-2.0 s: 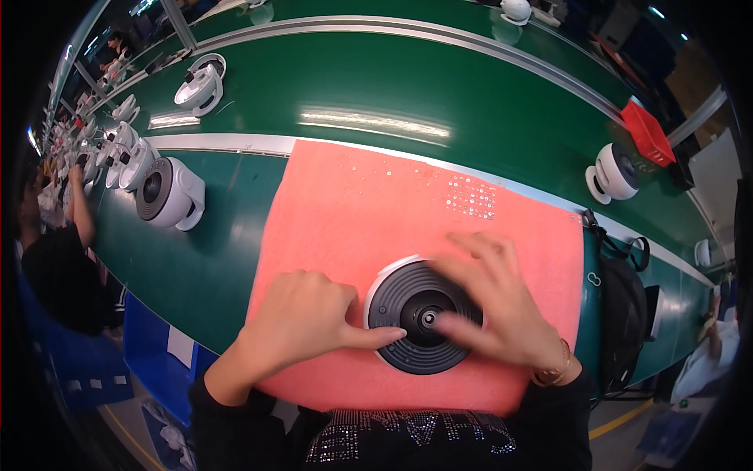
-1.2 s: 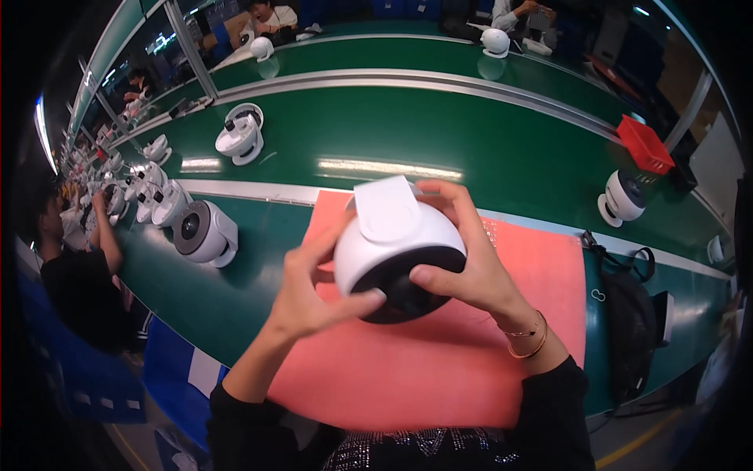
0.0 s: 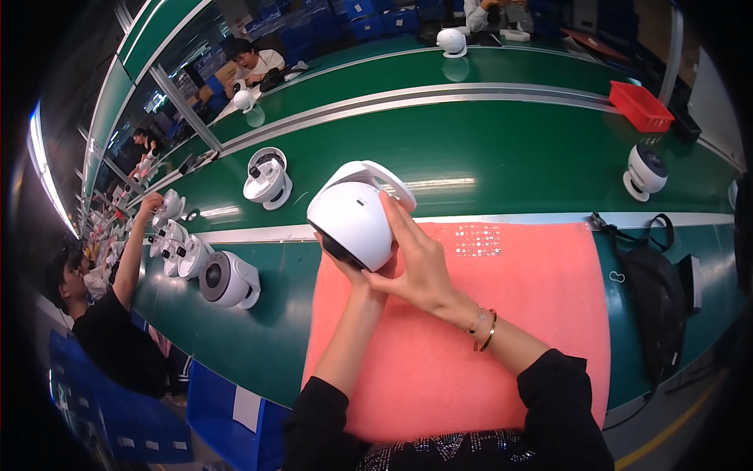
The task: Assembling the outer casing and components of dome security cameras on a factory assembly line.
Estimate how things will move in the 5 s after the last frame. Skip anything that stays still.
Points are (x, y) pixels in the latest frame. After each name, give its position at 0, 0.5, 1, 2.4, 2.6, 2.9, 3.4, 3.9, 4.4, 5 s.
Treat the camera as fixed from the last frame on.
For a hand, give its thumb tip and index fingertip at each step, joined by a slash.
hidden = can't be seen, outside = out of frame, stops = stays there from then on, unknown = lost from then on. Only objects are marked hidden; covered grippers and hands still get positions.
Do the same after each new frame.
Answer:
white dome security camera: (358, 218) (430, 176) (590, 175) stops
white dome security camera: (267, 181) (267, 181) (267, 181) (267, 181) (267, 181) (267, 181) (267, 181) (267, 181) (373, 161) (358, 209)
left hand: (317, 235)/(349, 203) (375, 266)/(377, 250) (423, 242)/(419, 240) (483, 301)/(467, 311) (485, 293)/(466, 312) (490, 292)/(475, 302) (473, 307)/(491, 292) (451, 243)/(447, 225) (372, 174)/(355, 182) (307, 191)/(339, 192)
right hand: (369, 272)/(392, 191) (431, 196)/(441, 183) (451, 205)/(449, 210) (444, 303)/(436, 278) (447, 297)/(442, 280) (462, 261)/(444, 246) (447, 308)/(429, 285) (445, 257)/(437, 249) (434, 283)/(430, 280) (477, 242)/(452, 228)

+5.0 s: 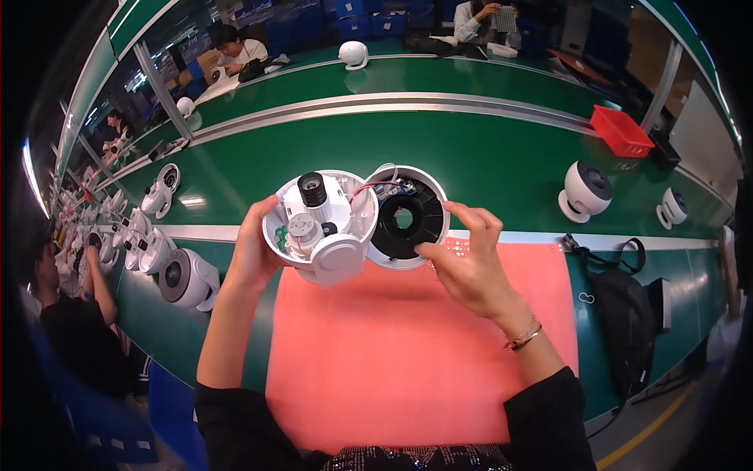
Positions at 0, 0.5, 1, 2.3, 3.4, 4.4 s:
white dome security camera: (324, 224) (290, 318) (307, 359) (333, 349) (321, 345) (354, 276)
left hand: (271, 194)/(305, 197) (340, 251)/(350, 264) (383, 282)/(387, 277) (356, 388)/(324, 378) (352, 375)/(310, 371) (323, 287)/(346, 242)
right hand: (448, 259)/(422, 244) (436, 320)/(444, 285) (415, 354)/(416, 323) (396, 326)/(430, 333) (388, 380)/(358, 340) (385, 330)/(415, 222)

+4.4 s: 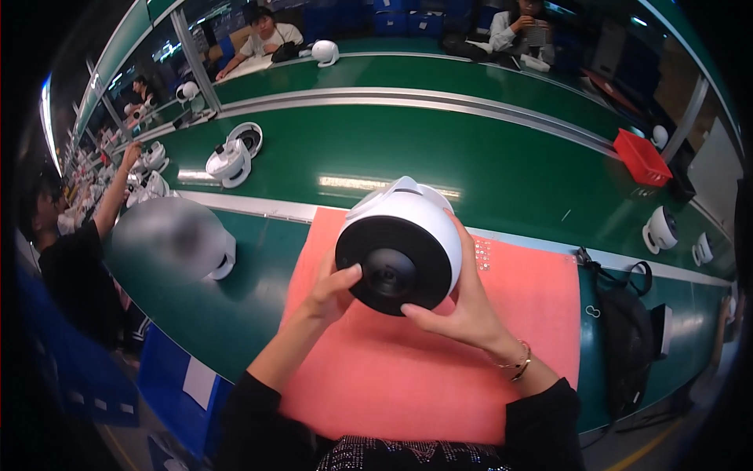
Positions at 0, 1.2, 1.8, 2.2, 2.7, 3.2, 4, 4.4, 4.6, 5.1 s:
white dome security camera: (398, 250) (508, 371) stops
white dome security camera: (231, 159) (231, 159) (231, 159) (231, 159) (231, 159) (304, 159) (344, 171) (406, 264) (443, 268) (443, 268)
left hand: (354, 264)/(377, 226) (452, 301)/(454, 265) (441, 307)/(443, 279) (445, 307)/(449, 278) (440, 302)/(443, 281) (313, 179)/(291, 190) (286, 175)/(297, 172) (353, 277)/(371, 269) (331, 318)/(349, 298) (362, 454)/(359, 443)
right hand: (408, 313)/(448, 213) (469, 240)/(468, 234) (441, 286)/(441, 276) (442, 287)/(442, 279) (441, 287)/(440, 277) (397, 389)/(378, 373) (395, 375)/(378, 368) (321, 459)/(307, 461) outside (337, 426)/(332, 437)

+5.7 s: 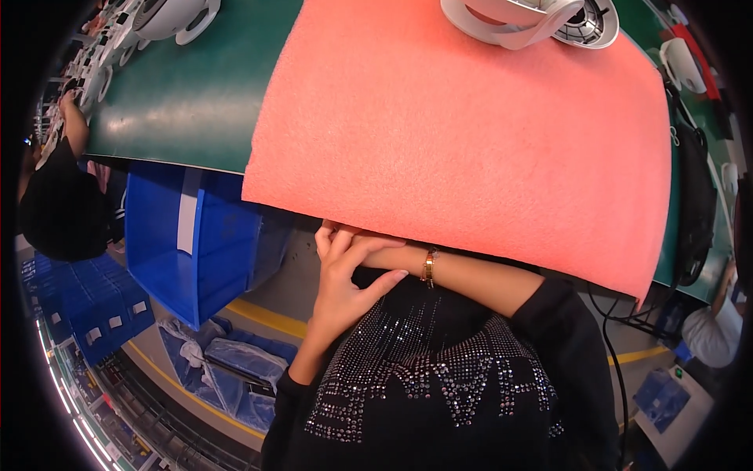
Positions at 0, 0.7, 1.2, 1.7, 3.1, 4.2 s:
left hand: (400, 275)/(394, 247) (395, 240)/(380, 220) (372, 224)/(378, 216) (374, 222)/(385, 240) (303, 204)/(312, 200) (309, 202)/(309, 190)
right hand: (341, 254)/(336, 269) (330, 240)/(326, 252) (319, 236)/(318, 245) (314, 241)/(315, 246) (344, 214)/(350, 205) (341, 216)/(345, 210)

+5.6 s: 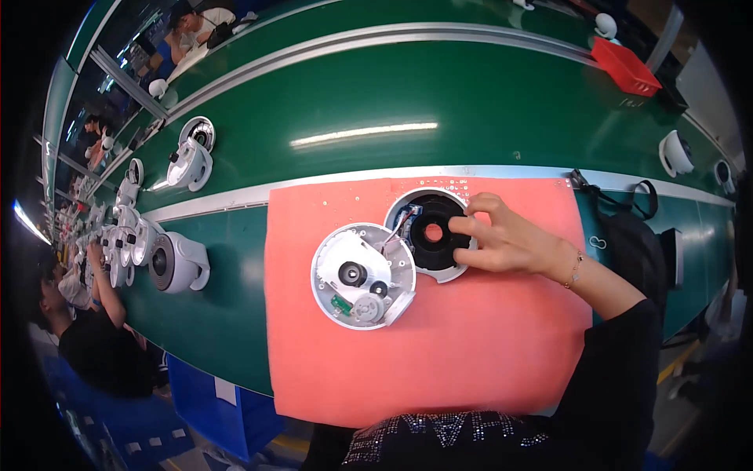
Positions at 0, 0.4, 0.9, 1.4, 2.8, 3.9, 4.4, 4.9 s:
white dome security camera: (365, 274) (362, 283) (399, 333) (413, 330) (412, 345) (438, 336) (431, 344) (426, 343)
white dome security camera: (191, 159) (191, 159) (191, 159) (191, 159) (191, 159) (191, 159) (275, 134) (268, 214)
left hand: (350, 334)/(362, 330) (343, 365)/(353, 362) (333, 387)/(343, 385) (329, 403)/(338, 402) (327, 425)/(332, 428) (369, 377)/(371, 348) (273, 142)/(258, 146) (247, 234)/(243, 226)
right hand: (474, 249)/(479, 253) (510, 258)/(503, 265) (487, 410)/(442, 386) (433, 316)/(399, 278) (417, 331)/(406, 300) (461, 340)/(448, 303) (457, 354)/(448, 310) (466, 376)/(459, 325)

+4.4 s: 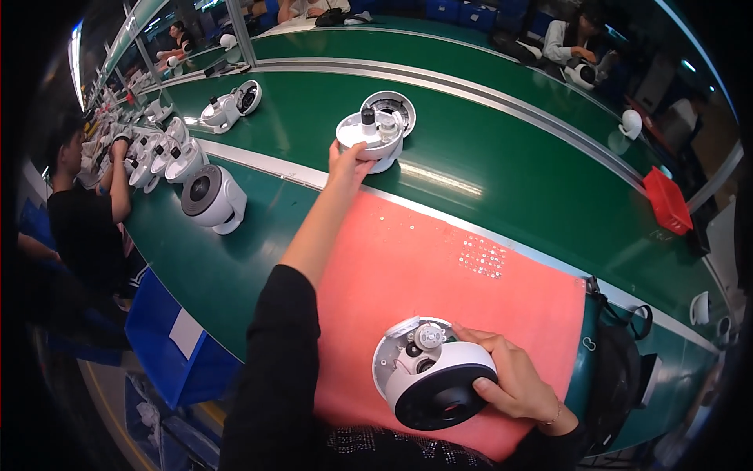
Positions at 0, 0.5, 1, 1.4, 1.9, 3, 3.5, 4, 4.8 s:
white dome security camera: (433, 374) (430, 370) (442, 373) (435, 365) (433, 367) (436, 320) (411, 202) (442, 190) (488, 182)
white dome security camera: (372, 137) (343, 200) (344, 208) stops
left hand: (364, 141)/(343, 138) (314, 207)/(303, 199) (398, 403)/(419, 379) (411, 404)/(396, 358) (400, 389)/(361, 368) (420, 369)/(408, 275) (333, 180)/(380, 169) (374, 173)/(407, 168) (393, 228)/(417, 234)
right hand: (470, 384)/(472, 346) (471, 405)/(478, 361) (476, 393)/(484, 345) (458, 370)/(471, 343) (457, 339)/(482, 341) (433, 355)/(462, 278) (395, 273)/(472, 177) (425, 250)/(496, 171) (522, 190)/(502, 184)

